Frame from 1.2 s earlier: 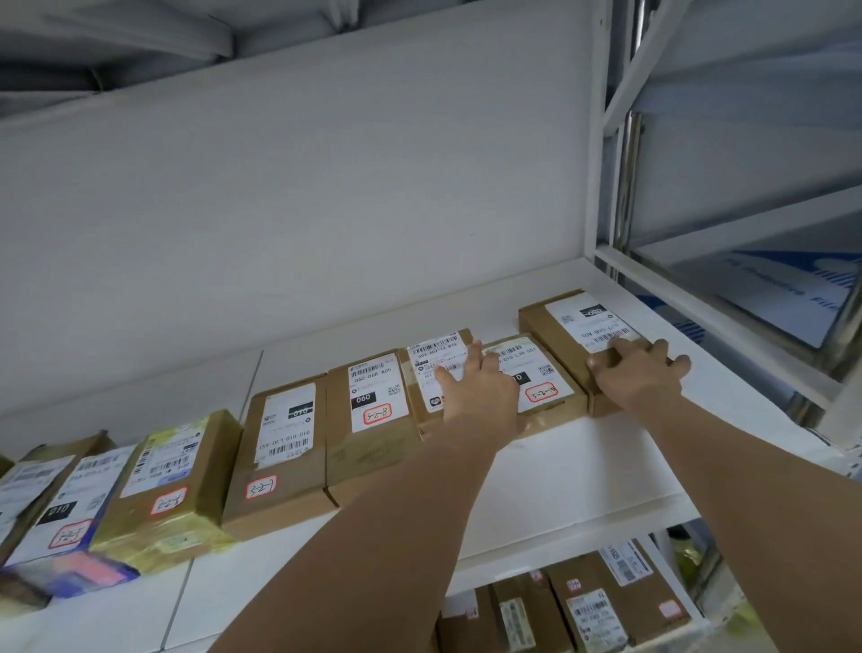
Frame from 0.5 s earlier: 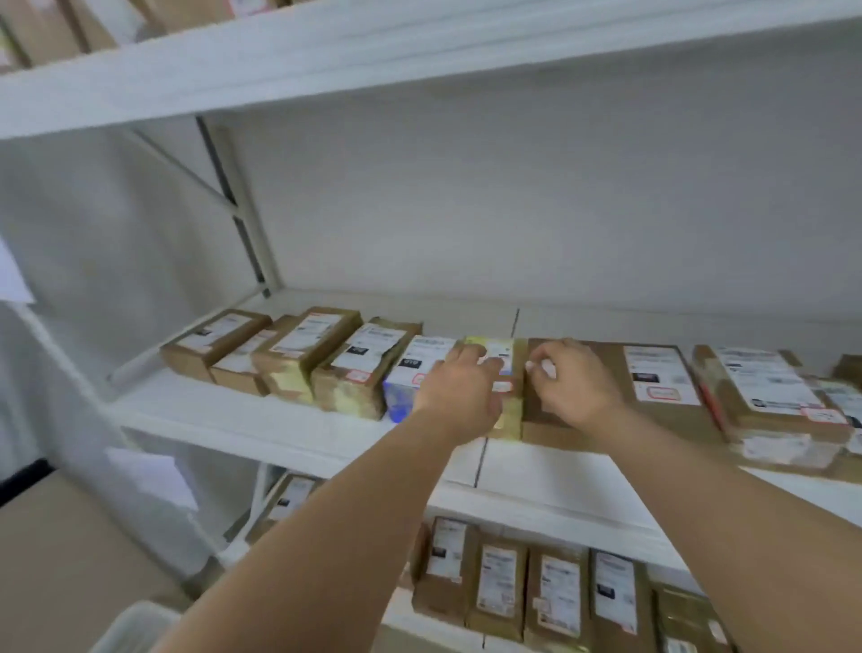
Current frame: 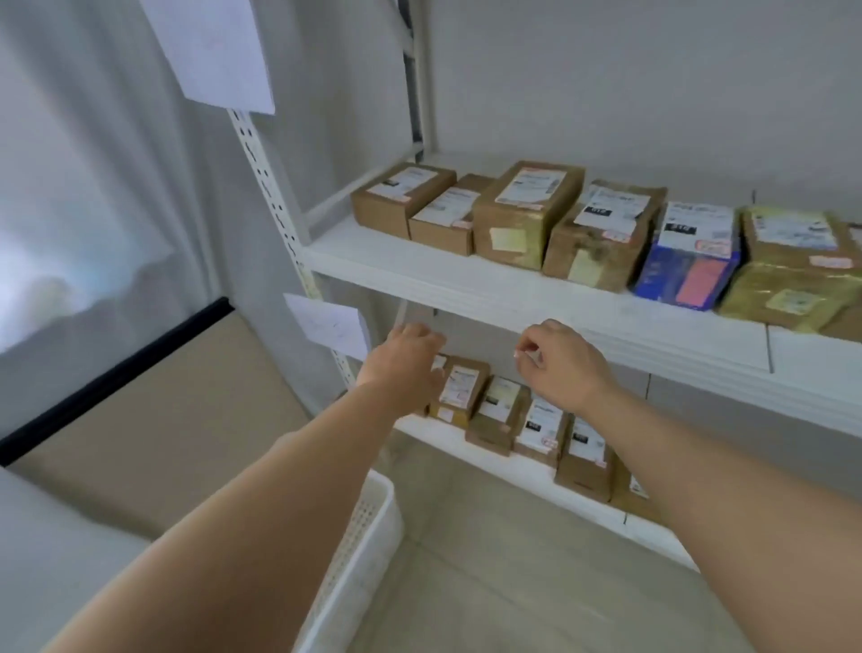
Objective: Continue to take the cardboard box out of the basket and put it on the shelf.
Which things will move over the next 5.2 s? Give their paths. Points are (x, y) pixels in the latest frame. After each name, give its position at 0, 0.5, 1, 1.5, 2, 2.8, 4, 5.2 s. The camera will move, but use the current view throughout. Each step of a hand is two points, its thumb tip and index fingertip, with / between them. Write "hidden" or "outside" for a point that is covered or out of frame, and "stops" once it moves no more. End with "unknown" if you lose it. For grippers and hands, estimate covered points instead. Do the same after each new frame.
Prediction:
left hand: (442, 363)/(444, 329) (392, 428)/(396, 402) (419, 428)/(414, 390) (420, 429)/(412, 395) (503, 465)/(515, 463) (525, 474)/(532, 461) (649, 539)/(648, 522) outside/(861, 643)
right hand: (516, 347)/(517, 350) (481, 432)/(492, 416) (473, 448)/(483, 411) (486, 436)/(493, 405) (542, 502)/(545, 492) (557, 501)/(570, 475) (697, 568)/(695, 541) outside

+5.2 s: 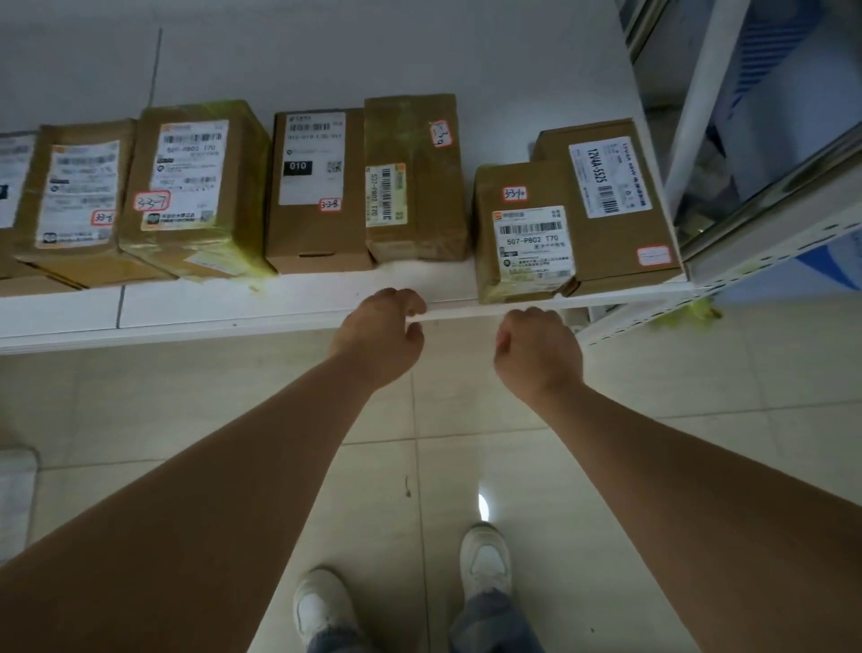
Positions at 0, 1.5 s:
small cardboard box marked 3-3-10: (524, 232) (469, 170)
flat cardboard box with sideways barcode label: (613, 205) (554, 162)
left hand: (413, 323)/(424, 305) (483, 269)/(473, 235)
right hand: (506, 335)/(504, 332) (542, 247)/(575, 191)

